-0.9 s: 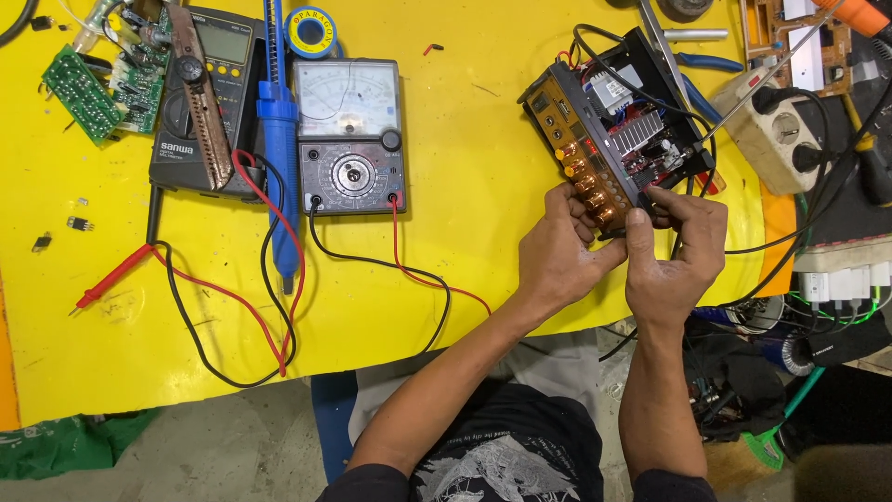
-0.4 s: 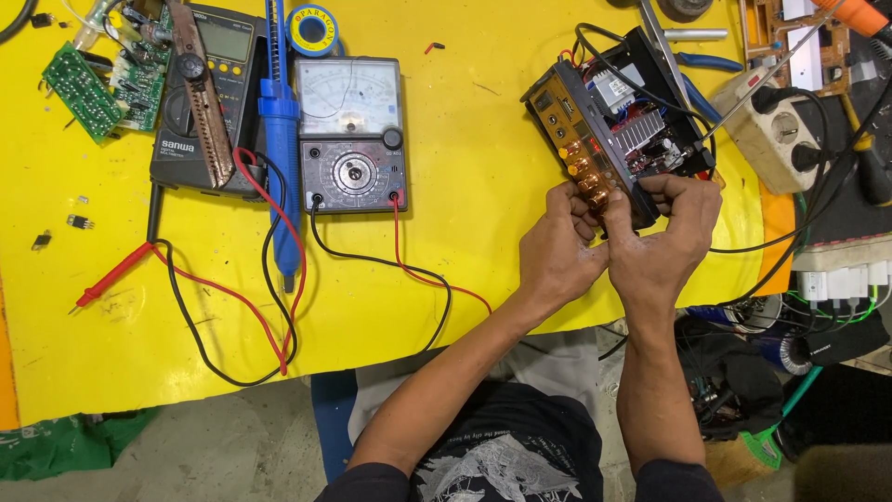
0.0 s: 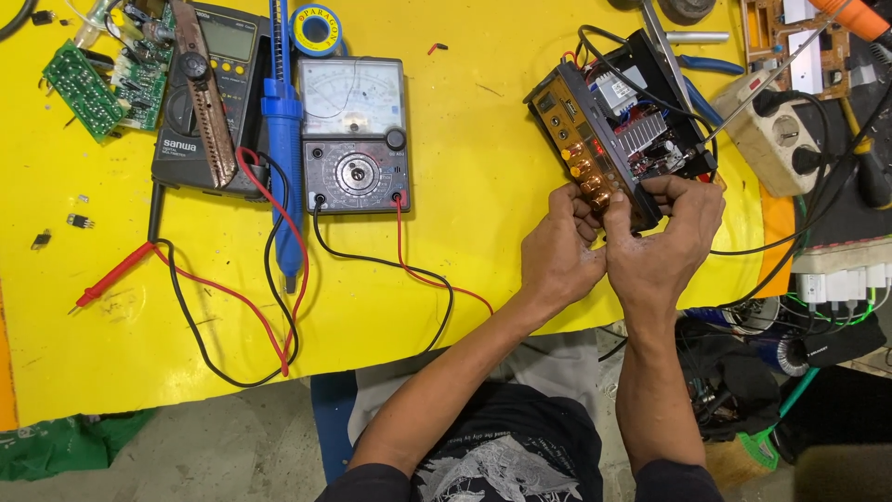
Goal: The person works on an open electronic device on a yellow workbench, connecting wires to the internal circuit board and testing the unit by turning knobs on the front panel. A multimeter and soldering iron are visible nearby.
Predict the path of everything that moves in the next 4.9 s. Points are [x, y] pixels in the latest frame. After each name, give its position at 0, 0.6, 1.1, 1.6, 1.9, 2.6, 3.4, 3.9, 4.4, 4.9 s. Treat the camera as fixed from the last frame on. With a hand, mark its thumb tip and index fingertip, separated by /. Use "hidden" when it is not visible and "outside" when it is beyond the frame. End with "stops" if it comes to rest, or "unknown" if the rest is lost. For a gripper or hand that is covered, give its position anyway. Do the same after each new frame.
left hand: [615, 245]/[584, 196] [618, 243]/[584, 197] [607, 247]/[586, 197] [578, 222]/[582, 190] [583, 213]/[569, 191] [605, 215]/[602, 230] [610, 223]/[597, 232] stops

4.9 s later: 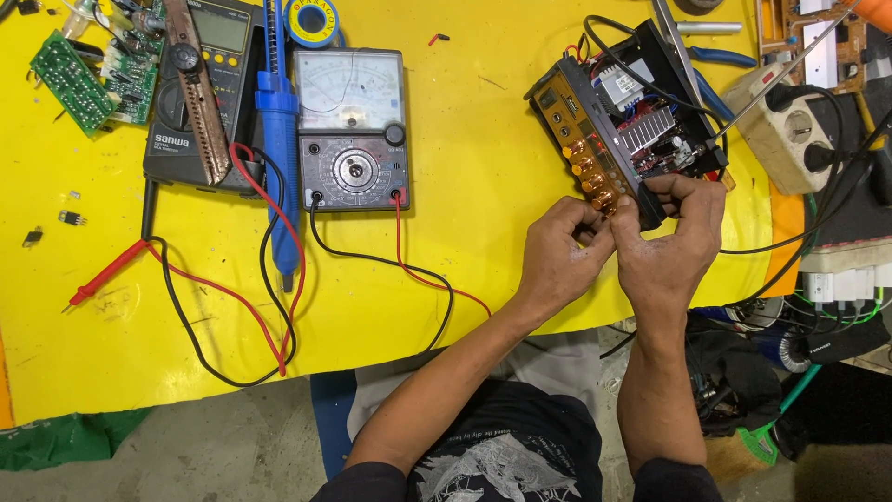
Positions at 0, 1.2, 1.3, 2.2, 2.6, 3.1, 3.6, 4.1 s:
left hand: [617, 222]/[601, 231] [619, 227]/[606, 229] [618, 228]/[606, 229] [620, 229]/[612, 223] [623, 232]/[617, 217] stops
right hand: [629, 199]/[657, 183] [643, 212]/[659, 184] [647, 213]/[660, 184] [658, 208]/[666, 177] [662, 207]/[672, 175] [650, 197]/[669, 179] stops

